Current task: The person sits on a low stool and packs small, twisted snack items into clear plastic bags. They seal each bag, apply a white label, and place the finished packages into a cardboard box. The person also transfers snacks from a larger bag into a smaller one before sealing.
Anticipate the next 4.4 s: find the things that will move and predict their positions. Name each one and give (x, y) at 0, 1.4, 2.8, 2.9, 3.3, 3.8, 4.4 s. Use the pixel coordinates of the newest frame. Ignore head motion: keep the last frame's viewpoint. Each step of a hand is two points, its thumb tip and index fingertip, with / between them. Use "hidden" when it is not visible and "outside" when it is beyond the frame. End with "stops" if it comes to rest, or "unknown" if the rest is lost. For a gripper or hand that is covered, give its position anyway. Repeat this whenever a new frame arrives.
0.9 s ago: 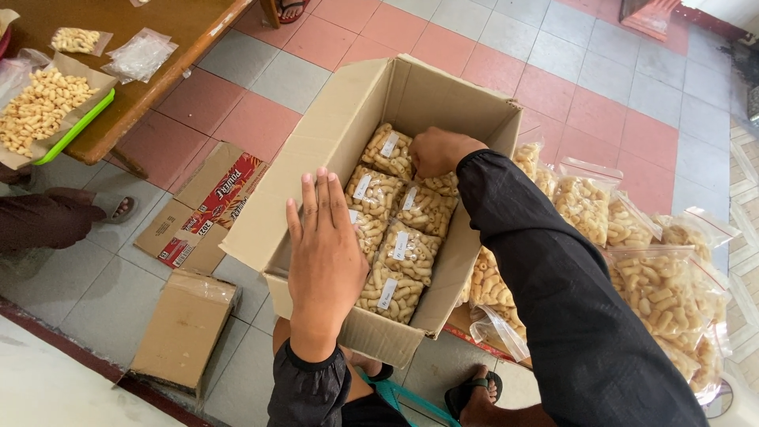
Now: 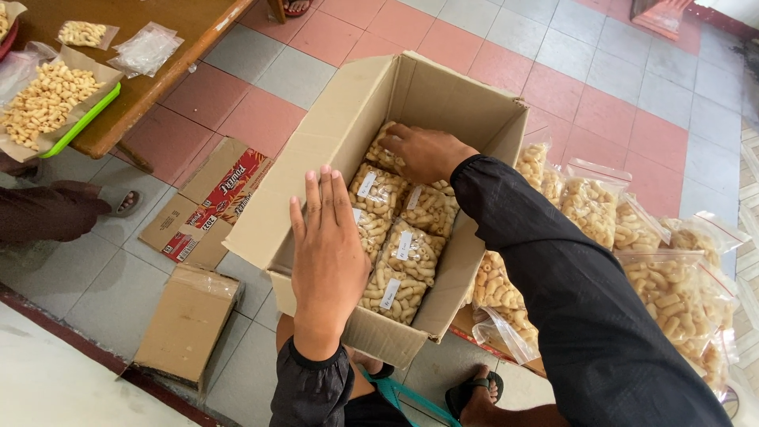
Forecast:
small labeled snack bag: (441, 183) (462, 180) stops
small labeled snack bag: hidden (668, 375) (668, 375) (668, 375) (673, 387) (595, 394) (536, 403)
left hand: (337, 247)/(337, 175) (375, 244)/(347, 182) outside outside outside/(578, 422) (608, 421)/(586, 355) (542, 376)/(541, 386)
right hand: (400, 165)/(382, 142) (467, 354)/(473, 307) (662, 399)/(723, 386) (657, 396)/(707, 376) (694, 416)/(709, 400) (632, 420)/(621, 393) (569, 410)/(570, 384)

